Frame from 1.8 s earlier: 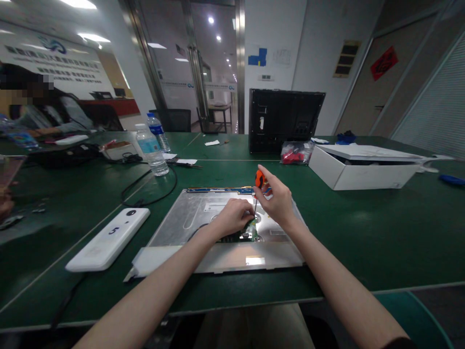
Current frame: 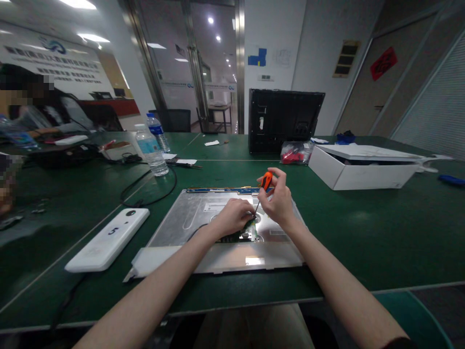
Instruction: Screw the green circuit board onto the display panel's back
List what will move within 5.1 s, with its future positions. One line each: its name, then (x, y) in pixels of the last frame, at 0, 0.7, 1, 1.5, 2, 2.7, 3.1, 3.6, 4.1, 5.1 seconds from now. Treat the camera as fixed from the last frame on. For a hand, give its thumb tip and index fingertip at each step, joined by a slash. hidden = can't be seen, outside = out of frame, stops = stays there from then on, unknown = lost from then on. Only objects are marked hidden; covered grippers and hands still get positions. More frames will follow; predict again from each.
right hand: (261, 190)/(266, 171) (256, 187)/(261, 169) (259, 188)/(262, 166) (256, 188)/(259, 165) (255, 187)/(257, 167) (260, 188)/(261, 168) (258, 187)/(262, 166) (259, 188)/(261, 167) (259, 188)/(262, 168) (256, 190)/(258, 167)

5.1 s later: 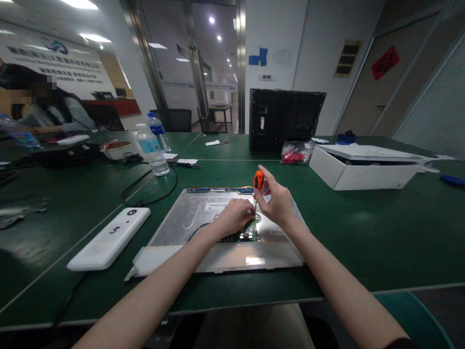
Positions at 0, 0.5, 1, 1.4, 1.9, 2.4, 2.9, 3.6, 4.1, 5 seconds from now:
orange and black screwdriver: (258, 185) (260, 185) (262, 184) (259, 186) (259, 185) (259, 186) (259, 186) (268, 181) (278, 175) (275, 178)
left hand: (252, 216)/(255, 218) (252, 216)/(253, 219) (252, 216)/(254, 219) (252, 217)/(254, 219) (253, 216)/(254, 219) (252, 216)/(254, 219) (251, 216)/(255, 219) (249, 213)/(251, 213) (202, 198)/(206, 193) (236, 212)/(239, 216)
right hand: (257, 190)/(258, 167) (258, 190)/(262, 171) (259, 188)/(262, 165) (257, 189)/(260, 166) (258, 188)/(259, 167) (254, 189)/(257, 169) (257, 190)/(259, 169) (263, 184)/(270, 164) (273, 177)/(281, 161) (271, 180)/(278, 161)

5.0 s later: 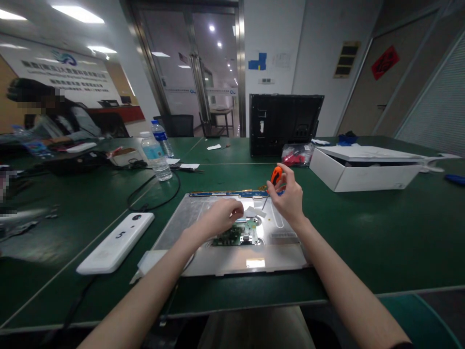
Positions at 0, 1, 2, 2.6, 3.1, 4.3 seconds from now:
orange and black screwdriver: (274, 181) (271, 183) (274, 195) (272, 197) (270, 198) (263, 202)
left hand: (237, 215)/(240, 219) (244, 250)/(252, 246) (250, 258)/(257, 246) stops
right hand: (270, 183)/(276, 165) (265, 187)/(271, 168) (266, 195)/(277, 183) (264, 196)/(274, 185) (262, 197)/(273, 185) (257, 206)/(264, 185)

